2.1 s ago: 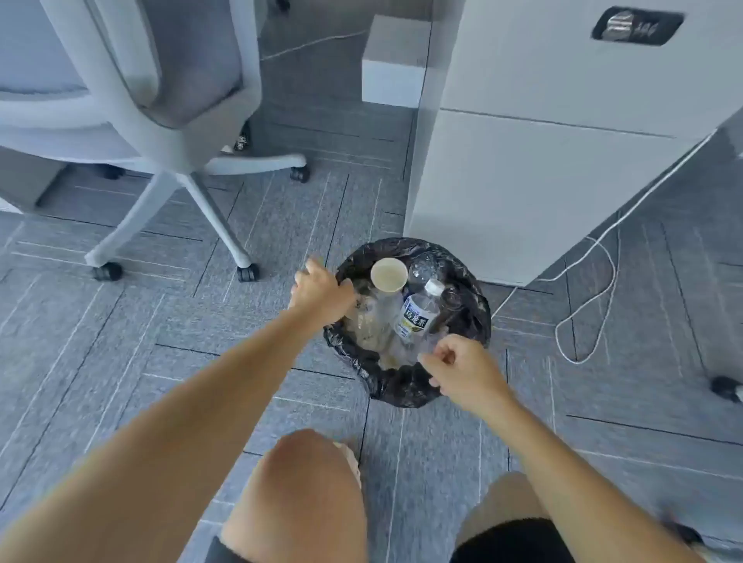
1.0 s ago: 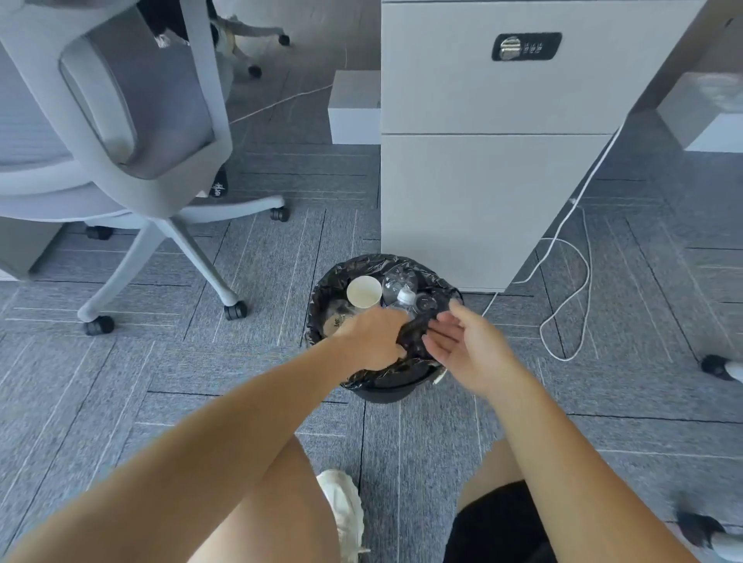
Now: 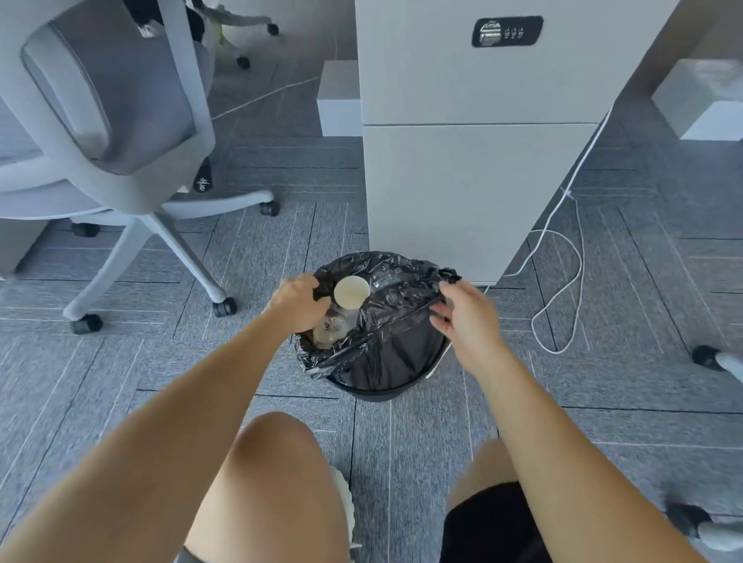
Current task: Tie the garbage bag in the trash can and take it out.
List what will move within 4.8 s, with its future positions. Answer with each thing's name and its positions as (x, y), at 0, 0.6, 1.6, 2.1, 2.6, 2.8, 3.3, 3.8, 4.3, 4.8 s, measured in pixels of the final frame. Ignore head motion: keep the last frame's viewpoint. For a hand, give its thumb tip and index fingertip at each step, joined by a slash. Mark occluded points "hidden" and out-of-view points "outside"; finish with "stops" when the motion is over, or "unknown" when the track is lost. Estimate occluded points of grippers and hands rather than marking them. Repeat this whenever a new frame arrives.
black garbage bag with paper cup and clear bottles: (377, 323) (362, 317) (374, 323) (373, 326) (375, 330) (373, 333) (362, 341) (364, 339) (366, 332) (371, 331)
left hand: (328, 299)/(314, 283) (307, 305)/(288, 321) (327, 239)/(338, 170) (354, 273)/(297, 239) (360, 280)/(369, 279) (369, 288)/(378, 277) (338, 283)/(359, 291) (351, 291)/(355, 281) (339, 282)/(346, 274) (290, 307)/(294, 319)
right hand: (439, 285)/(442, 288) (392, 256)/(388, 249) (397, 241)/(389, 253) (411, 268)/(400, 251) (360, 260)/(349, 247) (374, 247)/(369, 242) (353, 320)/(355, 327) (363, 297)/(354, 300) (373, 271)/(376, 273) (442, 271)/(439, 265)

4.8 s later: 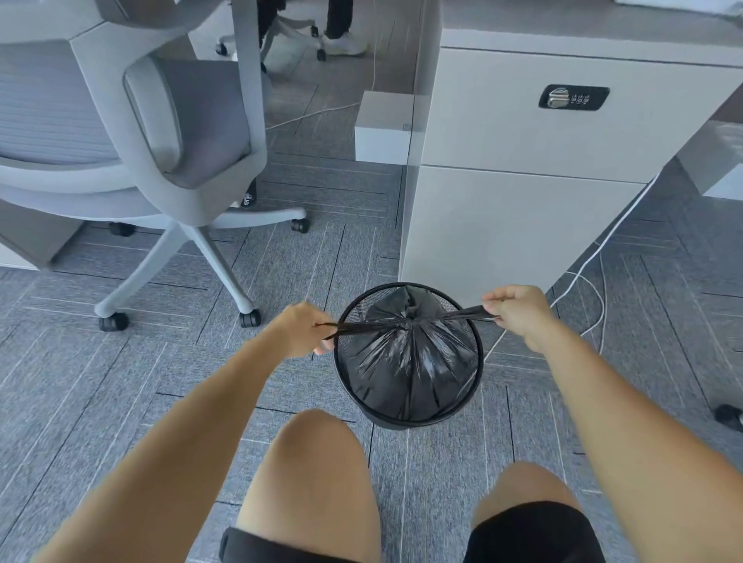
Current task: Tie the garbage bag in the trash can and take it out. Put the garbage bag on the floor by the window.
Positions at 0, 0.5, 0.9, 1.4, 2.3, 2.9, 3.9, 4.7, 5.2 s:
black garbage bag with paper cup and clear bottles: (409, 360) (411, 361) (415, 365) (415, 365) (410, 362) (441, 305) hidden hidden hidden
left hand: (332, 329)/(335, 341) (406, 282)/(405, 297) (416, 267)/(422, 284) (415, 297)/(436, 278) (427, 314)/(424, 282) (440, 251)/(441, 240) unknown
right hand: (482, 307)/(480, 302) (446, 271)/(443, 268) (430, 299)/(416, 268) (425, 295)/(420, 285) (411, 266)/(404, 274) (478, 154)/(479, 146) unknown

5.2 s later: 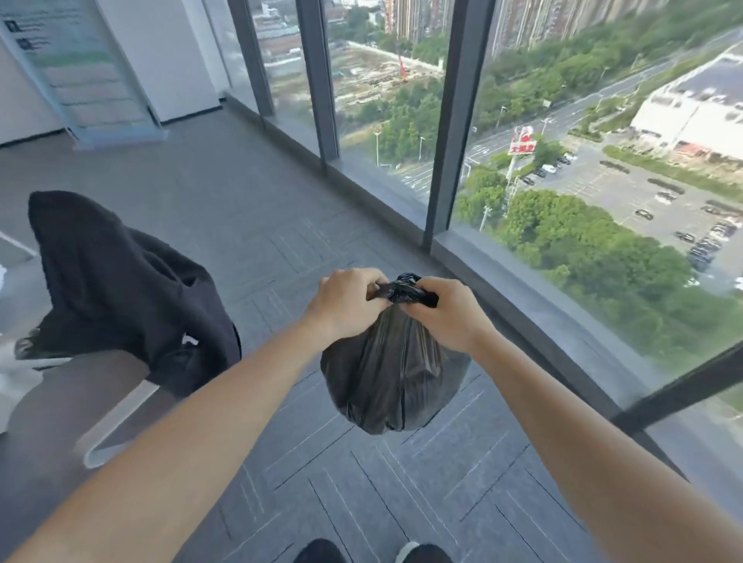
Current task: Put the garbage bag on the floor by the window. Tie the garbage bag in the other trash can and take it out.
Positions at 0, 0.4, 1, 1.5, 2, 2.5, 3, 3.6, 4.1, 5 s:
black garbage bag with paper cup and clear bottles: (395, 362) (464, 346) (468, 278) (476, 258) (460, 286) (457, 300) (451, 294) (451, 294) (451, 294) hidden
left hand: (392, 294)/(389, 291) (482, 274)/(477, 270) (494, 214)/(494, 211) (496, 198)/(496, 198) (472, 249)/(474, 250) (461, 269)/(464, 267) (455, 239)/(459, 243) (437, 167)/(441, 166) (331, 140)/(333, 142) (147, 119)/(150, 122)
right hand: (403, 303)/(410, 309) (489, 274)/(488, 275) (498, 220)/(501, 222) (501, 198)/(504, 195) (477, 253)/(478, 254) (468, 273)/(468, 274) (475, 245)/(473, 247) (463, 165)/(466, 173) (353, 132)/(358, 136) (169, 109)/(176, 114)

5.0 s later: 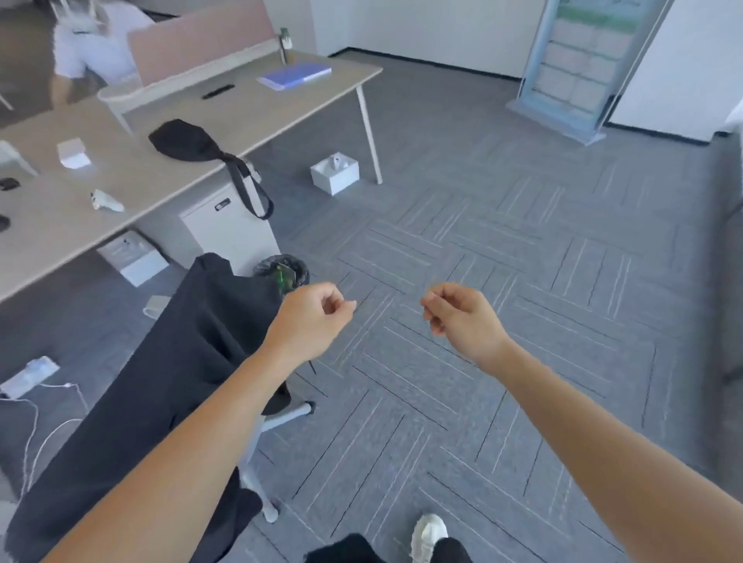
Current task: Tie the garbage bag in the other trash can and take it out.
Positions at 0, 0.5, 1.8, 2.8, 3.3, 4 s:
left hand: (353, 300)/(337, 319) (331, 209)/(333, 224) (259, 246)/(260, 248) (286, 287)/(277, 292) (277, 291)/(277, 296) (271, 274)/(272, 278)
right hand: (427, 295)/(426, 314) (379, 194)/(371, 201) (281, 215)/(281, 218) (306, 257)/(306, 254) (302, 246)/(307, 251) (301, 241)/(299, 241)

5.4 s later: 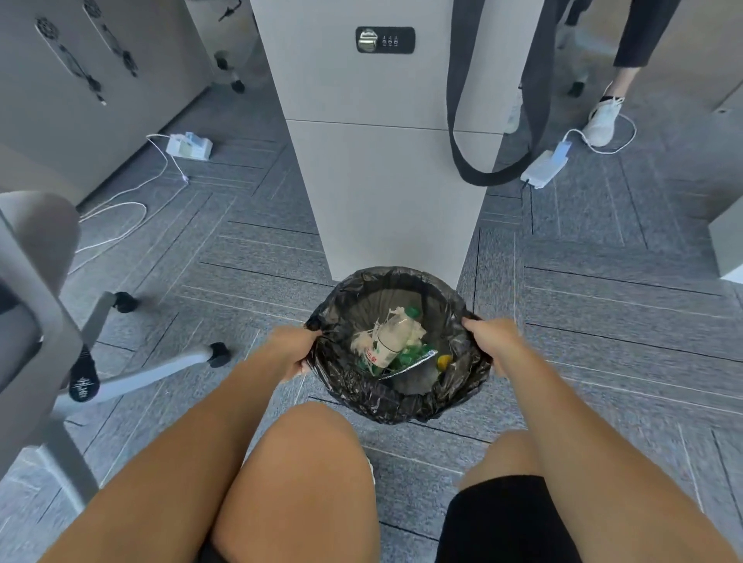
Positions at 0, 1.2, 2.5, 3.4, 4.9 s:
black garbage bag with green bottle and tissues: (397, 345) (392, 328) (386, 337) (388, 313) (389, 325)
left hand: (320, 333)/(314, 343) (341, 263)/(349, 260) (290, 304)/(277, 306) (314, 204)/(337, 197) (407, 260)/(405, 245)
right hand: (461, 319)/(475, 336) (448, 266)/(442, 267) (511, 303)/(507, 310) (434, 305)/(497, 273) (398, 267)/(389, 270)

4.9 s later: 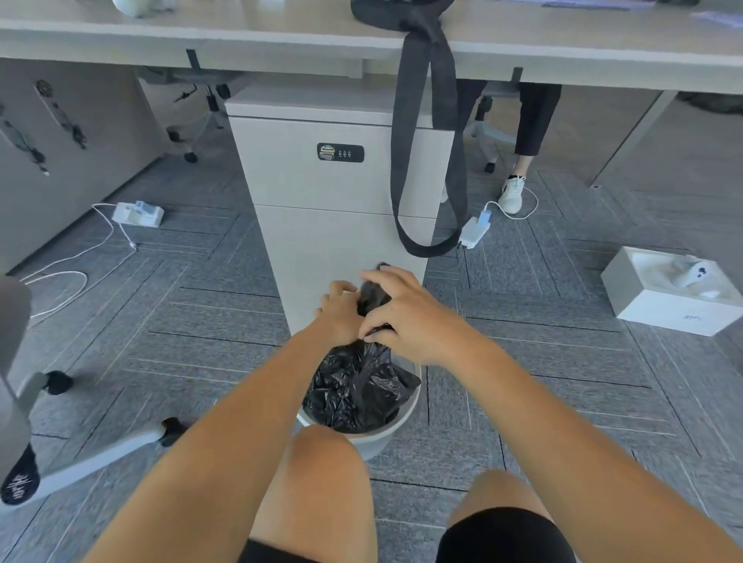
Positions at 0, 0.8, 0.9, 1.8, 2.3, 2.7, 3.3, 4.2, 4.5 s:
black garbage bag with green bottle and tissues: (358, 383) (340, 377) (339, 377) (336, 371) (329, 375) (335, 381) (345, 377) (341, 379) (339, 372)
left hand: (369, 323)/(366, 310) (322, 332)/(334, 319) (321, 326)/(326, 319) (326, 333)/(328, 319) (298, 338)/(296, 338) (267, 367)/(249, 377) (308, 358)/(299, 336) (284, 338)/(279, 353) (308, 303)/(303, 317)
right hand: (364, 333)/(357, 336) (351, 346)/(355, 348) (341, 347)/(341, 353) (334, 324)/(332, 329) (340, 324)/(338, 318) (391, 326)/(395, 332) (406, 317)/(411, 323) (412, 326)/(420, 336) (403, 303)/(411, 303)

